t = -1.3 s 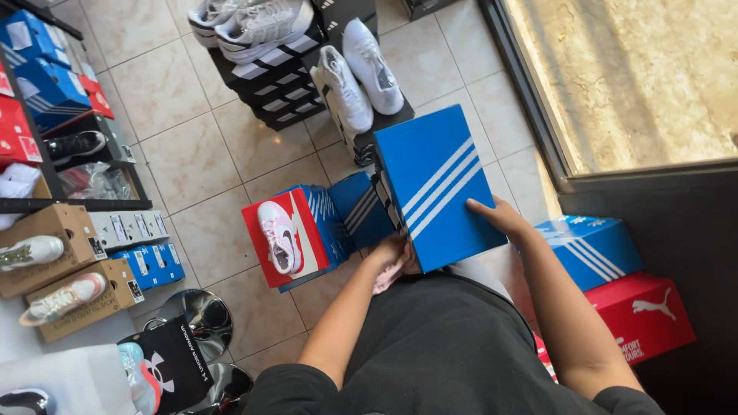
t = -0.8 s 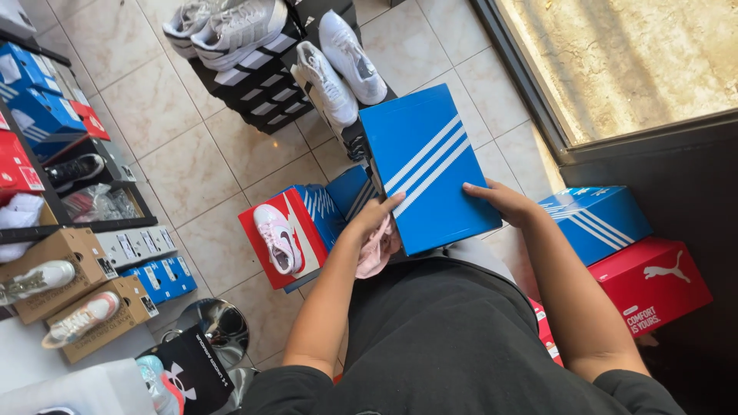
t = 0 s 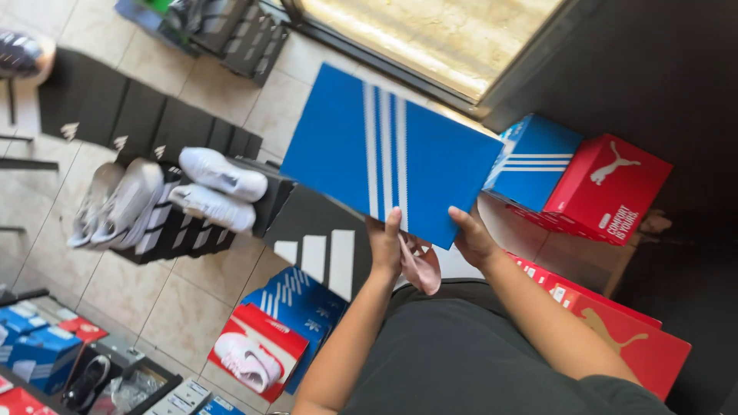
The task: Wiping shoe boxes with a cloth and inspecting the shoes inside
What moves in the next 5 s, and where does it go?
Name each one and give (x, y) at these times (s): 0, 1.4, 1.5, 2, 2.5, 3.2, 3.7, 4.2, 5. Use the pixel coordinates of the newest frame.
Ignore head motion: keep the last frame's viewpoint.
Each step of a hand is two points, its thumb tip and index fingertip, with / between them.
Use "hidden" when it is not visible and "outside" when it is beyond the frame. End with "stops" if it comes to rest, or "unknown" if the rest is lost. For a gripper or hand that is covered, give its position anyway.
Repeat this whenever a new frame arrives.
blue Adidas shoe box: (390, 156) (528, 176) (533, 173) (544, 167) (555, 164) (538, 154) stops
blue Adidas shoe box: (327, 258) (327, 258) (327, 258) (327, 258) (327, 258) (327, 258) (327, 258) (327, 258) (359, 269)
pink cloth: (420, 266) (489, 231) (483, 218) (501, 206) (502, 206) (380, 301) (363, 356) (353, 309) (366, 306)
left hand: (400, 205)/(387, 201) (495, 200)/(478, 200) (496, 190)/(470, 187) (520, 175)/(501, 175) (520, 178)/(501, 176) (380, 297)/(385, 303) (351, 331)/(353, 327) (356, 287)/(346, 277) (371, 279)/(366, 275)
right hand: (459, 203)/(448, 176) (536, 190)/(542, 204) (543, 193)/(549, 208) (565, 193)/(549, 201) (577, 196)/(562, 195) (409, 277)/(412, 271) (358, 296)/(365, 285) (388, 286)/(389, 278) (398, 289)/(401, 282)

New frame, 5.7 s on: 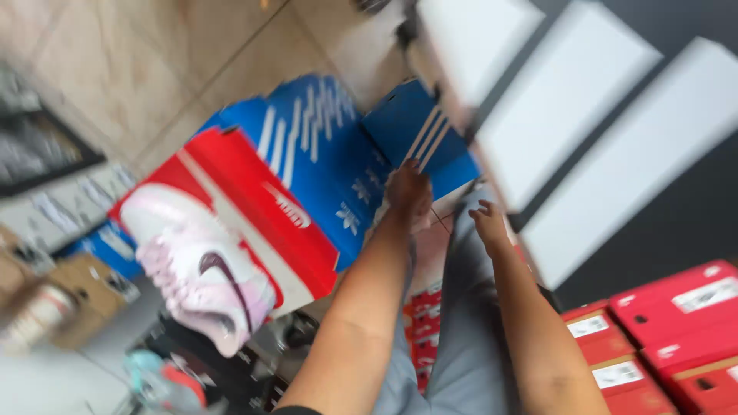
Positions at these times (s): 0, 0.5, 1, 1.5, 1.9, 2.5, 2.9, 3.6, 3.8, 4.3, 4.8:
blue Adidas shoe box: (421, 141) (441, 172) (421, 177) (468, 238) outside hidden outside hidden hidden outside hidden
pink cloth: (413, 207) (376, 189) (369, 171) (400, 226) outside hidden hidden hidden hidden hidden hidden
left hand: (423, 173)/(422, 163) (365, 166)/(368, 170) (394, 158)/(380, 161) (445, 214)/(413, 188) outside/(455, 412) unknown
right hand: (470, 210)/(478, 208) (448, 233)/(456, 226) (467, 232)/(472, 228) (499, 266)/(508, 263) outside unknown

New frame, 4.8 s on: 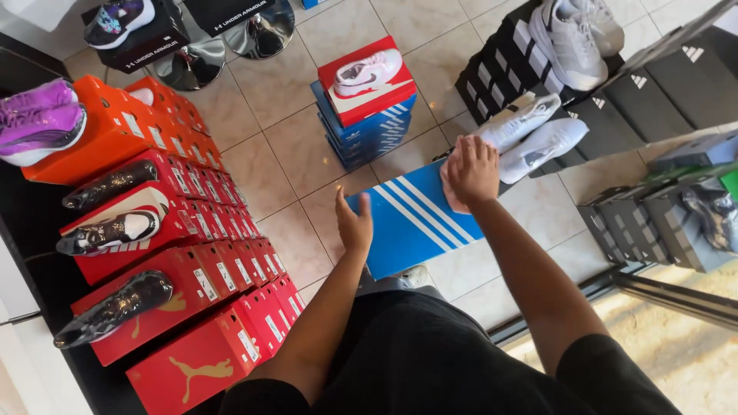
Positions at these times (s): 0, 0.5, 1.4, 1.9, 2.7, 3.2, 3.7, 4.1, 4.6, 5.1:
blue Adidas shoe box: (417, 218) (422, 216) (424, 201) (424, 197) (429, 192) (432, 202) (428, 207) stops
pink cloth: (457, 182) (447, 172) (455, 203) (490, 200) (458, 217) (455, 224) (459, 263) (334, 241) (344, 216) (450, 136)
left hand: (364, 193)/(341, 186) (374, 194)/(334, 180) (355, 189)/(346, 198) (354, 184)/(346, 193) (406, 168)/(388, 180) (406, 176)/(388, 183) (414, 196)/(402, 174) (354, 237)/(338, 232) (346, 210)/(336, 204) (453, 135)/(458, 139)
right hand: (445, 160)/(459, 143) (427, 155)/(436, 158) (449, 241)/(432, 223) (485, 185)/(484, 167) (474, 212)/(474, 218) (480, 225)/(482, 229) (449, 256)/(455, 249) (443, 202)/(462, 164) (447, 193)/(467, 139) (445, 197)/(468, 145)

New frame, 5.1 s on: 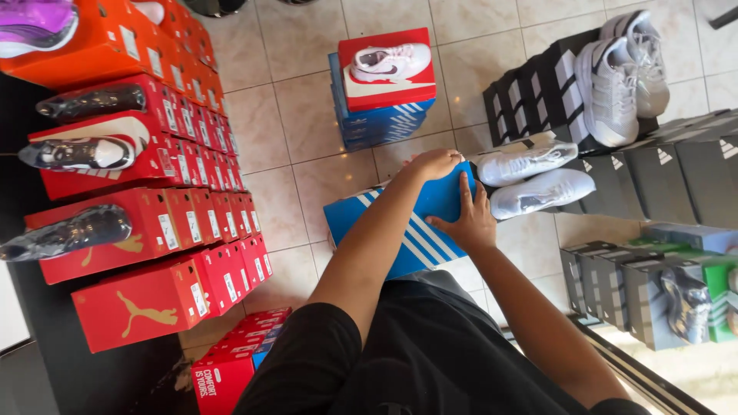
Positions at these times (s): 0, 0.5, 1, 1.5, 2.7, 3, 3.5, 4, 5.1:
blue Adidas shoe box: (409, 225) (401, 222) (406, 224) (406, 225) (409, 283) (410, 289) (404, 289) (408, 274) (411, 231)
pink cloth: (452, 157) (372, 181) (364, 184) (337, 181) (467, 297) (395, 334) (401, 338) (392, 338) (545, 241)
left hand: (455, 157)/(459, 161) (391, 179)/(386, 182) (383, 184)/(378, 187) (327, 184)/(323, 170) (355, 338)/(339, 315) (353, 343)/(352, 317) (351, 346)/(348, 318) (349, 336)/(351, 313) (331, 250)/(331, 246)
right hand: (427, 218)/(466, 172) (425, 216)/(464, 169) (427, 218)/(467, 172) (443, 211)/(484, 168) (457, 309)/(443, 280) (397, 362)/(374, 346) (411, 360)/(382, 352) (402, 362)/(371, 351) (524, 210)/(511, 202)

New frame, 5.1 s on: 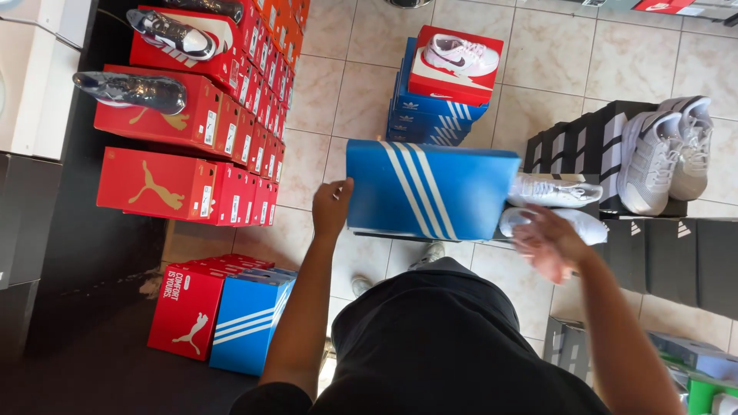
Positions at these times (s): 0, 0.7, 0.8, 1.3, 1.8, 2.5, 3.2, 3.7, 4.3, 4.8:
blue Adidas shoe box: (427, 190) (405, 200) (399, 202) (317, 260) (267, 315) (262, 338) (255, 322) stops
pink cloth: (544, 251) (511, 231) (509, 226) (397, 250) (270, 281) (267, 286) (306, 288) (424, 259) (294, 144) (296, 55)
left hand: (349, 182)/(348, 185) (369, 170)/(354, 181) (359, 177)/(345, 189) (231, 295)/(241, 299) (192, 364)/(204, 365) (239, 341)/(219, 351) (243, 342)/(220, 346) (338, 255)/(342, 244) (276, 148)/(285, 145) (264, 39)/(273, 40)
right hand: (535, 213)/(525, 208) (491, 204)/(481, 198) (489, 204)/(478, 196) (365, 239)/(358, 229) (248, 289)/(246, 280) (247, 285)/(243, 282) (298, 267)/(295, 268) (433, 235)/(423, 224) (303, 120)/(307, 118) (310, 27)/(309, 30)

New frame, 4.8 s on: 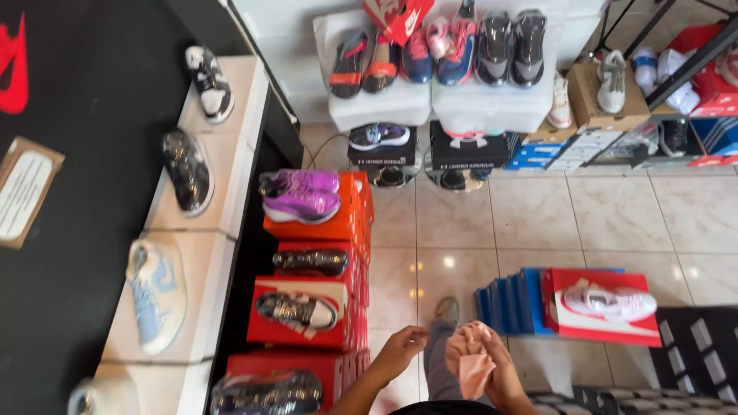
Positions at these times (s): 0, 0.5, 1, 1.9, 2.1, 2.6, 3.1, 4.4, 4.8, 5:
pink cloth: (469, 360) (483, 163) (451, 12) (505, 6) (564, 12) (602, 134) (685, 118) (694, 286) (654, 363) (628, 363)
small red Nike shoe box: (398, 14) (398, 14) (399, 14) (459, 49) (504, 58) (586, 165) (597, 160) (634, 253) (612, 338) (633, 335)
left hand: (424, 338)/(429, 332) (411, 148)/(411, 150) (374, 20)/(369, 37) (442, 26)/(450, 27) (493, 24)/(499, 23) (570, 136)/(592, 113) (585, 142)/(639, 117) (642, 229)/(704, 219) (638, 314)/(695, 296) (666, 306)/(708, 307)
right hand: (484, 332)/(471, 322) (499, 140)/(488, 138) outside outside/(516, 4) (537, 12)/(574, 10) (573, 143)/(592, 113) (687, 127)/(700, 107) (651, 248)/(689, 250) (609, 305)/(634, 311) (603, 312)/(632, 326)

